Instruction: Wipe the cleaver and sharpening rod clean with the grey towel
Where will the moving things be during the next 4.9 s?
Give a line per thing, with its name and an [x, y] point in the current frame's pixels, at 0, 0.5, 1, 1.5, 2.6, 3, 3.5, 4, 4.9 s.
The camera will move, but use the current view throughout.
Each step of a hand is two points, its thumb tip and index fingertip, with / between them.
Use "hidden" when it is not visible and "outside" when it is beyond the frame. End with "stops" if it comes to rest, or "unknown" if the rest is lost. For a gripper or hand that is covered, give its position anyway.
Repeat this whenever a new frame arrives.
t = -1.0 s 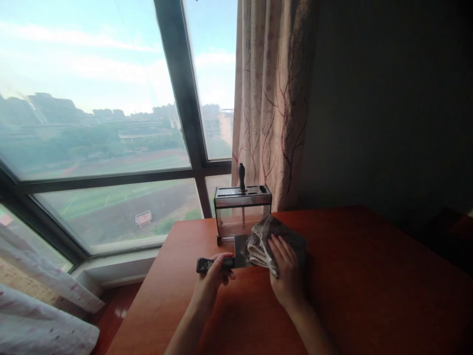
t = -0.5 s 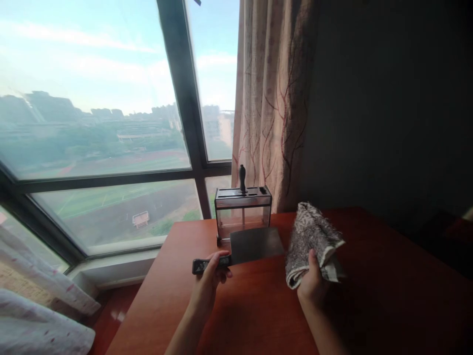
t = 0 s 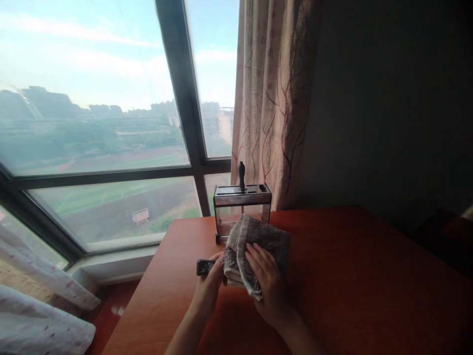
steel cleaver with black handle: [207, 266] [242, 251] [205, 267] [238, 252] [250, 250] [246, 245] [238, 240] [252, 247] [253, 242]
grey towel: [255, 250] [275, 241] [252, 255] [272, 244] [291, 245] [297, 245] [289, 248] [292, 256] [284, 260]
left hand: [224, 257]/[228, 253] [224, 257]/[231, 255] [226, 259]/[230, 254] [224, 257]/[231, 253] [227, 261]/[233, 256] [217, 252]/[224, 248] [211, 251]/[218, 247] [218, 255]/[225, 253] [220, 254]/[229, 252]
right hand: [254, 283]/[244, 254] [273, 263]/[266, 239] [252, 289]/[241, 261] [270, 269]/[260, 244] unknown

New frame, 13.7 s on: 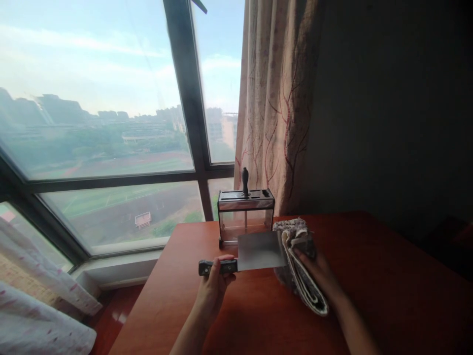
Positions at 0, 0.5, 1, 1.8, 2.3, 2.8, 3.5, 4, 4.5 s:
steel cleaver with black handle: [253, 253] [259, 273] [265, 299] [253, 288] [256, 290] [221, 275] [250, 268] [234, 278] [238, 281]
grey towel: [300, 262] [308, 281] [276, 281] [282, 283] [272, 275] [257, 273] [280, 266] [258, 269] [246, 258]
left hand: [219, 258]/[230, 258] [225, 259]/[233, 266] [234, 264]/[240, 273] [221, 259]/[230, 267] [229, 265]/[240, 275] [237, 266]/[244, 281] [222, 259]/[235, 269] [231, 263]/[239, 276] [235, 264]/[240, 277]
right hand: [297, 248]/[293, 243] [298, 277]/[290, 265] [269, 282]/[263, 273] [271, 281]/[269, 271] [262, 280]/[268, 265] [254, 277]/[264, 263] [275, 274]/[283, 258] [257, 276]/[265, 259] [250, 269]/[253, 257]

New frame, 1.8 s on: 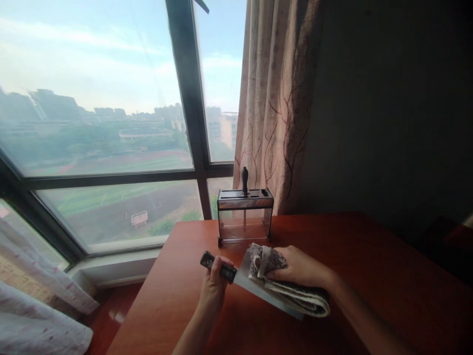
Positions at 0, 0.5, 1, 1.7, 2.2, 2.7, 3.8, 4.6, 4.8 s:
steel cleaver with black handle: [253, 286] [255, 288] [221, 273] [249, 266] [234, 277] [237, 279] [235, 273] [253, 258] [252, 258]
grey towel: [281, 281] [271, 273] [256, 271] [279, 264] [257, 267] [245, 257] [261, 265] [295, 252] [294, 255]
left hand: [220, 257]/[229, 266] [229, 263]/[239, 273] [236, 264]/[243, 279] [222, 258]/[234, 267] [231, 261]/[238, 275] [235, 263]/[240, 275] [230, 260]/[237, 268] [221, 256]/[230, 262] [220, 256]/[229, 262]
right hand: [270, 278]/[268, 269] [261, 278]/[267, 263] [253, 275]/[263, 261] [274, 272]/[282, 256] [257, 274]/[264, 258] [250, 267]/[253, 255] [261, 272]/[266, 257] [296, 243]/[290, 238] [297, 244]/[290, 242]

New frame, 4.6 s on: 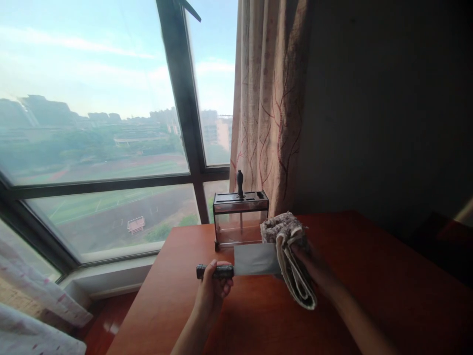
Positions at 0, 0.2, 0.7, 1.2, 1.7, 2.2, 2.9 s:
steel cleaver with black handle: [250, 261] [249, 261] [249, 260] [251, 259] [246, 269] [230, 278] [246, 252]
grey towel: [290, 253] [289, 256] [290, 266] [289, 247] [273, 266] [256, 269] [291, 254]
left hand: [217, 261]/[227, 266] [216, 261]/[226, 266] [218, 261]/[228, 268] [218, 262]/[228, 268] [222, 263]/[233, 272] [227, 265]/[234, 274] [213, 259]/[223, 262]
right hand: [291, 245]/[286, 240] [292, 245]/[286, 243] [291, 251]/[287, 248] [292, 235]/[290, 236] [272, 272]/[274, 259] [255, 277]/[259, 261] [297, 245]/[291, 243]

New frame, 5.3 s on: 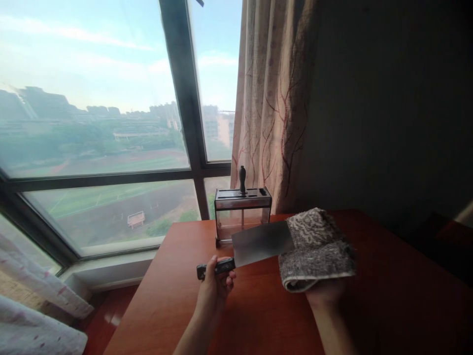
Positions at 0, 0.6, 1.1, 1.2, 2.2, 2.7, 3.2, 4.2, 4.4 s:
steel cleaver with black handle: [253, 247] [204, 274] [238, 248] [233, 254] [252, 246] [247, 238] [258, 241] [265, 246] [264, 245]
grey towel: [317, 251] [250, 261] [272, 241] [266, 247] [282, 252] [292, 254] [264, 263] [279, 259] [259, 268]
left hand: [219, 256]/[227, 261] [222, 261]/[228, 261] [219, 260]/[225, 261] [221, 260]/[226, 262] [221, 260]/[230, 261] [217, 258]/[225, 262] [226, 261]/[237, 256] [235, 263]/[243, 259] [234, 264]/[244, 263]
right hand: [339, 258]/[318, 244] [238, 296]/[235, 259] [262, 266]/[262, 236] [256, 274]/[254, 243] unknown

